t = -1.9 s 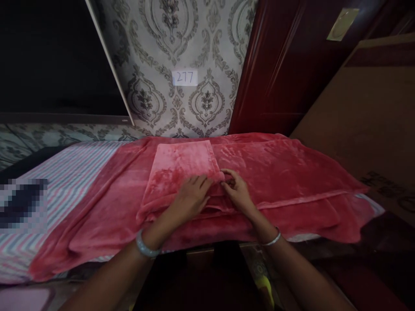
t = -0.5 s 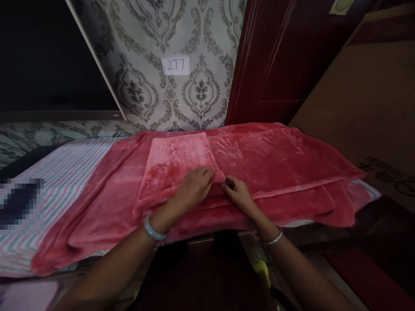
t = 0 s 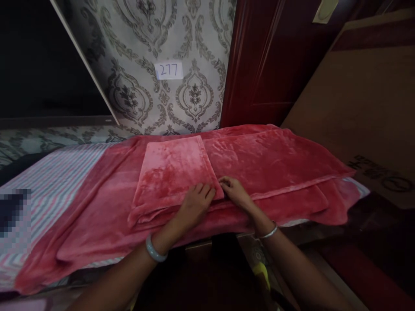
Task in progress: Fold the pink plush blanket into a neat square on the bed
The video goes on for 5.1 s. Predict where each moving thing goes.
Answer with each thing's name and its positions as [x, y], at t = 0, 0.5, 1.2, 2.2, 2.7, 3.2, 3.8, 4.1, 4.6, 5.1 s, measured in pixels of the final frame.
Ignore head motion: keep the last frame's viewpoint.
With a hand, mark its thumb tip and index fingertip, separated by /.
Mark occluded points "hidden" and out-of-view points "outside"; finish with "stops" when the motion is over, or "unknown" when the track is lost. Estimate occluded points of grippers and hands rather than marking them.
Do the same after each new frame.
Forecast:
left hand: [208, 199]/[214, 192] [196, 204]/[203, 195] [142, 218]/[150, 212] [133, 219]/[146, 208] [169, 211]/[179, 193] [191, 220]/[198, 200] [169, 205]/[176, 190] [166, 206]/[168, 190] [164, 207]/[168, 191] [161, 193]/[168, 178]
right hand: [218, 183]/[217, 186] [215, 191]/[214, 187] [215, 191]/[216, 185] [220, 196]/[206, 192] [222, 199]/[208, 191] [201, 194]/[197, 177] [197, 195]/[193, 180] [193, 198]/[191, 182] stops

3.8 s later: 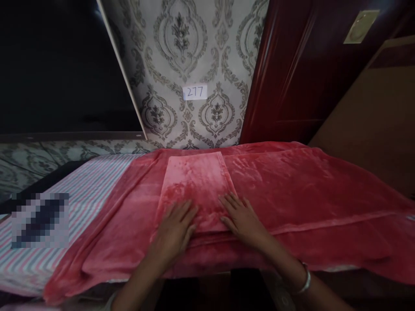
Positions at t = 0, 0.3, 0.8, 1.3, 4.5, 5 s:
pink plush blanket: [253, 192] [249, 191] [249, 190] [250, 190] [247, 176] [229, 206]
left hand: [191, 224]/[199, 208] [187, 224]/[189, 206] [185, 225]/[188, 207] [183, 209]/[190, 194] unknown
right hand: [219, 216]/[215, 198] [215, 219]/[212, 200] [217, 218]/[213, 199] [216, 219]/[211, 201] [240, 195]/[219, 179] [177, 255]/[168, 242]

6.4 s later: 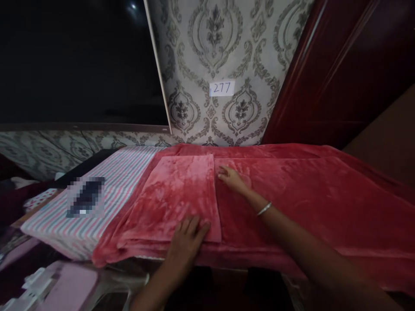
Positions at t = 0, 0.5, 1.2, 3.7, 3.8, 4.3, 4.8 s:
pink plush blanket: [252, 200] [247, 201] [244, 200] [228, 184] [230, 185] [238, 194] [231, 199]
left hand: [193, 235]/[207, 224] [209, 236]/[211, 221] [214, 238]/[217, 225] [241, 186]/[243, 175] [241, 185]/[243, 174] [251, 163]/[250, 165] [262, 164]/[255, 149]
right hand: [217, 176]/[215, 166] [206, 165]/[207, 153] [195, 173]/[201, 162] outside outside [296, 213]/[288, 206] [311, 242]/[294, 224]

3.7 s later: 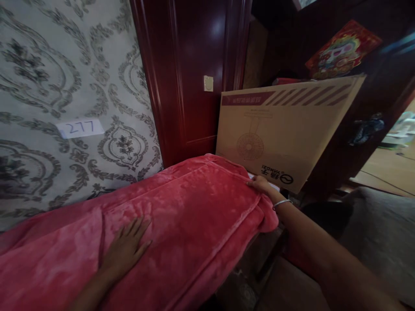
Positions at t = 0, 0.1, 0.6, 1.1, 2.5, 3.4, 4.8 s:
pink plush blanket: [133, 246] [135, 248] [124, 271] [123, 280] [104, 283] [105, 277] [101, 275]
left hand: [146, 240]/[149, 222] [146, 239]/[148, 221] [143, 210]/[146, 211] [158, 203]/[150, 188] [128, 217]/[123, 204] [168, 279]/[174, 249] [137, 195]/[132, 190]
right hand: [248, 184]/[249, 185] [243, 181]/[242, 181] [189, 244]/[182, 241] [205, 267]/[187, 262] outside [215, 239]/[218, 215] [221, 246]/[215, 227]

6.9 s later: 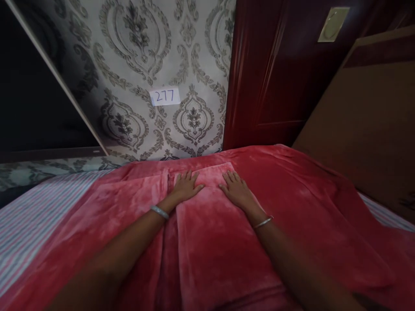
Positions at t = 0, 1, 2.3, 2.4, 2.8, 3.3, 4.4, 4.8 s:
pink plush blanket: [169, 229] [170, 226] [175, 225] [175, 226] [173, 228] [172, 233] [171, 242] [171, 242]
left hand: [203, 185]/[197, 173] [204, 184]/[197, 173] [207, 219]/[199, 194] [207, 219]/[200, 194] [211, 238]/[210, 210] [213, 298]/[220, 262] [166, 307]/[161, 263] [171, 308]/[162, 267]
right hand: [219, 183]/[223, 173] [215, 174]/[219, 167] [227, 203]/[226, 190] [227, 203]/[226, 189] [233, 209]/[230, 194] [237, 227]/[234, 209] [199, 260]/[193, 232] [183, 274]/[182, 247]

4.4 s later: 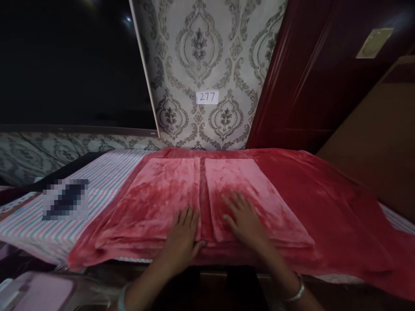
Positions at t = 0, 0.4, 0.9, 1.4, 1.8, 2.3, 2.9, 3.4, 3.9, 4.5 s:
left hand: [200, 238]/[198, 212] [204, 239]/[199, 214] [204, 238]/[200, 213] [203, 239]/[199, 214] [200, 239]/[199, 215] [199, 234]/[202, 214] [212, 171]/[209, 166] [214, 167]/[210, 160] stops
right hand: [225, 216]/[221, 198] [213, 220]/[212, 207] [221, 211]/[214, 194] [211, 192]/[212, 181] [204, 201]/[207, 187] [202, 222]/[203, 204] [253, 195]/[252, 183] [255, 186]/[257, 177] [253, 165]/[255, 167] [263, 179]/[265, 181]

